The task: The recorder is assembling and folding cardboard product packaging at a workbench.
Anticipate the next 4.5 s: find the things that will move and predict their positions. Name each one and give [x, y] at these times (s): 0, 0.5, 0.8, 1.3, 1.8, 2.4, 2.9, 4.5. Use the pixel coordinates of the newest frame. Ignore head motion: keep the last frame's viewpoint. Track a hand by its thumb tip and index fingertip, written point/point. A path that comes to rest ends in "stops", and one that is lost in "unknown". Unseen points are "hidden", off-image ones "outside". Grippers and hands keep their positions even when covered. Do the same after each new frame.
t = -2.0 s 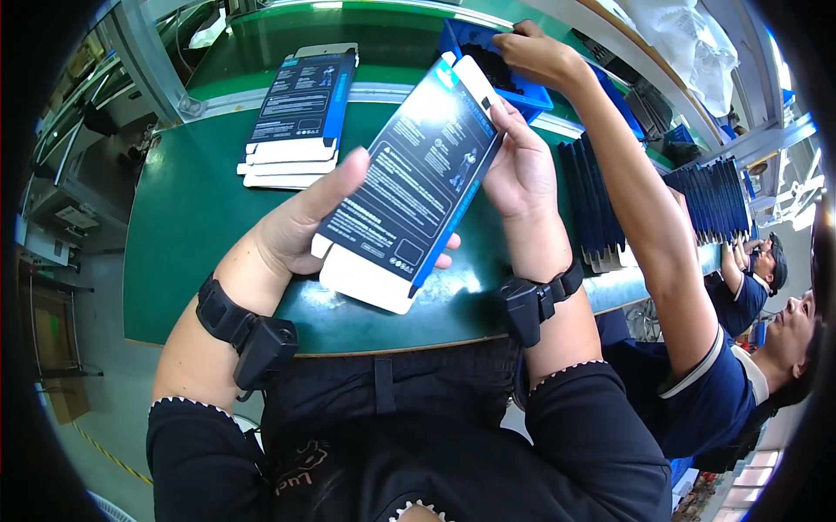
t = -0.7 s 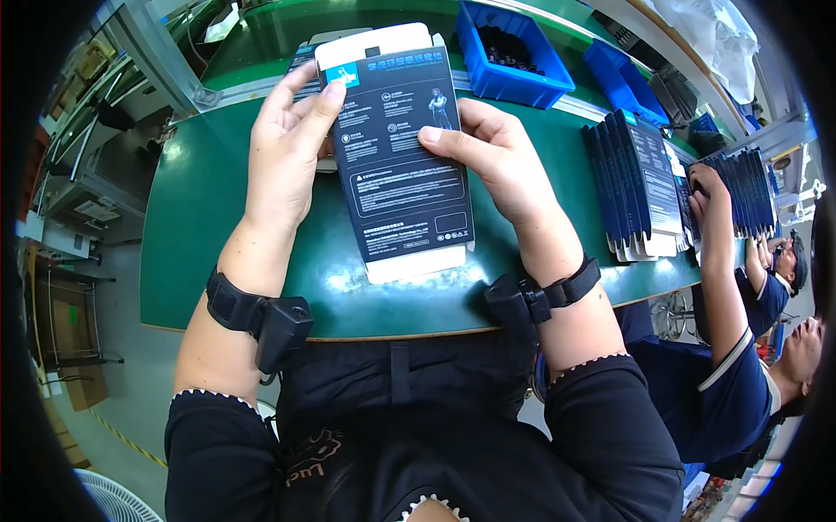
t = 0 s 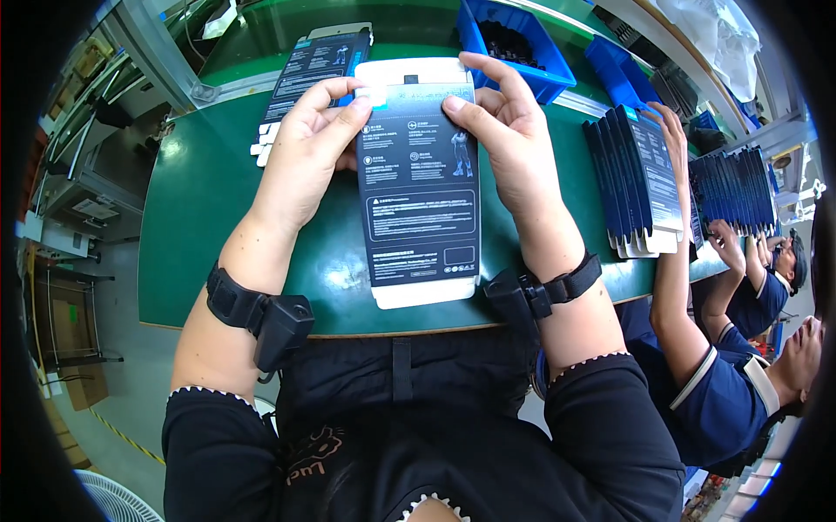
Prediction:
black and blue cardboard box: [418, 185] [417, 195] [411, 197] [410, 206] [412, 216] [401, 187] [413, 153] [420, 157]
left hand: [365, 98]/[370, 89] [369, 107]/[372, 96] [370, 112]/[371, 99] [377, 113]/[374, 89] [380, 128]/[389, 107] [399, 133]/[400, 99] [419, 210]/[429, 116] [415, 215]/[435, 125]
right hand: [448, 108]/[461, 63] [447, 107]/[445, 91] [445, 112]/[446, 96] [454, 118]/[455, 108] [459, 97]/[447, 93] [454, 106]/[442, 110] [482, 88]/[466, 90] [448, 124]/[446, 84]

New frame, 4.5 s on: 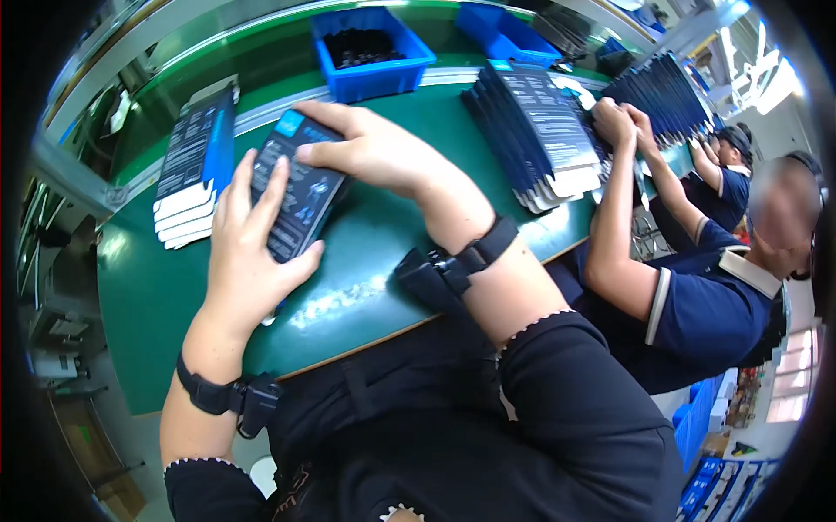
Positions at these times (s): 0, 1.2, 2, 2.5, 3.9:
black and blue cardboard box: [290, 196] [270, 185] [269, 182] [271, 184] [276, 245]
left hand: [307, 250]/[289, 161] [216, 180]/[226, 168] [213, 180]/[224, 167] [215, 180]/[226, 169] [203, 173]/[215, 152]
right hand: [300, 155]/[297, 115] [293, 127]/[316, 81] [304, 106]/[319, 94] [303, 105]/[318, 93] [280, 140]/[287, 140]

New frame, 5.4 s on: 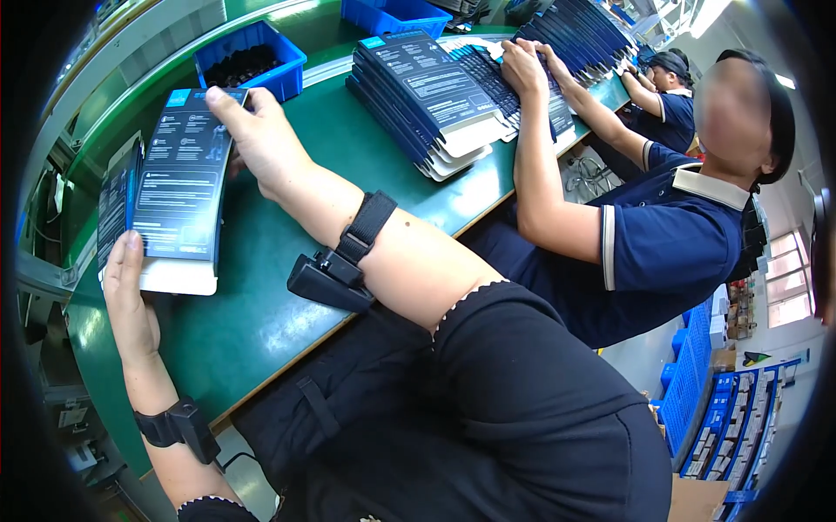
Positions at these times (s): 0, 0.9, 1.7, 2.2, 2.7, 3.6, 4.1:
black and blue cardboard box: [183, 179] [139, 110] [190, 101] [190, 76] [163, 120] [149, 141] [201, 161]
left hand: [138, 237]/[156, 230] [118, 231]/[143, 210] [117, 231]/[134, 212] [131, 223]/[141, 208] [149, 231]/[161, 220] [164, 244]/[176, 224] [182, 249]/[171, 225]
right hand: [217, 89]/[220, 110] [168, 188]/[174, 176] [202, 170]/[221, 157] [184, 154]/[191, 142] [175, 171]/[178, 175] [160, 234]/[160, 223] [178, 271]/[160, 247]

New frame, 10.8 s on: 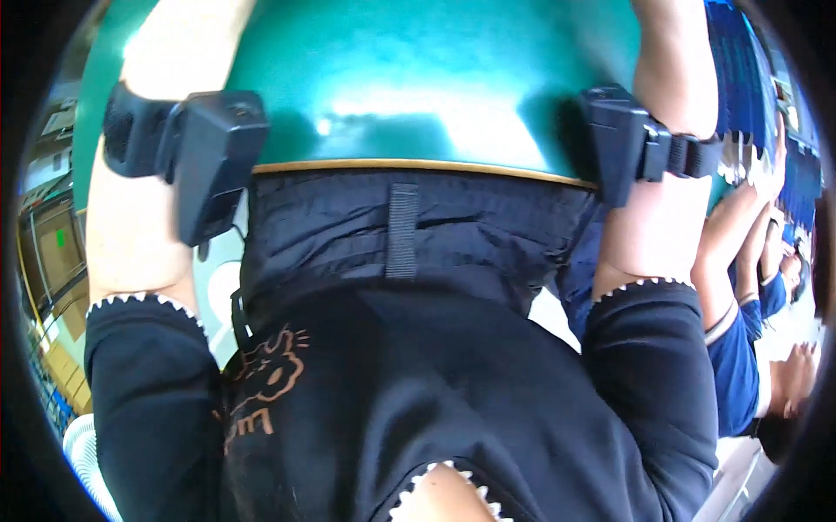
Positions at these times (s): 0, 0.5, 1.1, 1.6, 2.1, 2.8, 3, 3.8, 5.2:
black and blue cardboard box: hidden hidden hidden outside hidden outside outside hidden [781, 106]

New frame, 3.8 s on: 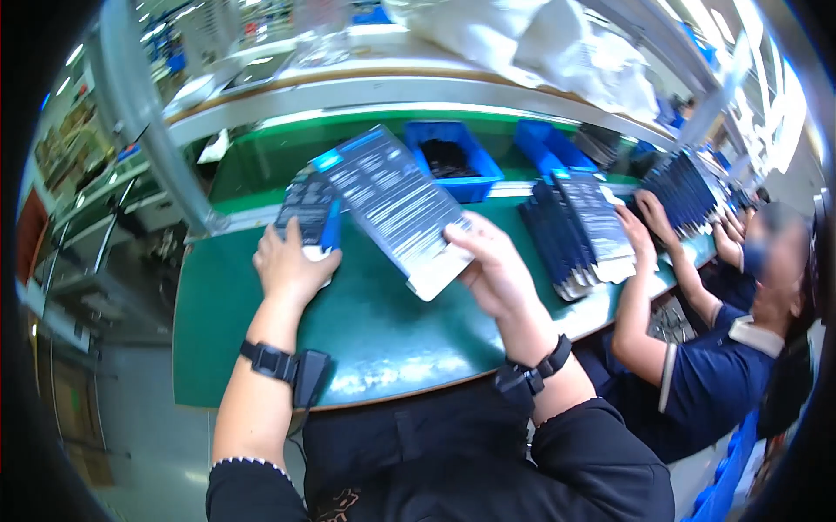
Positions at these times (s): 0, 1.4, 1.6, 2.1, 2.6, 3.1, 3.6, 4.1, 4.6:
black and blue cardboard box: [389, 206] [589, 211] stops
black and blue cardboard box: [308, 209] [308, 209] [311, 212] [296, 217] [342, 234] [362, 274] [397, 286] [403, 292] [409, 300]
left hand: [333, 256]/[289, 220] [335, 252]/[283, 219] [331, 242]/[284, 218] [277, 224]/[271, 227] [320, 241]/[335, 224] [342, 245]/[366, 245] [374, 279]/[379, 254] [383, 288]/[385, 255] [388, 293]/[391, 262]
right hand: [453, 229]/[441, 218] [486, 130]/[482, 135] [451, 161]/[457, 150] [443, 161]/[448, 148] [454, 138]/[455, 133] [461, 156]/[450, 145] [403, 219]/[404, 207] [405, 223]/[405, 216] [401, 226]/[407, 227]

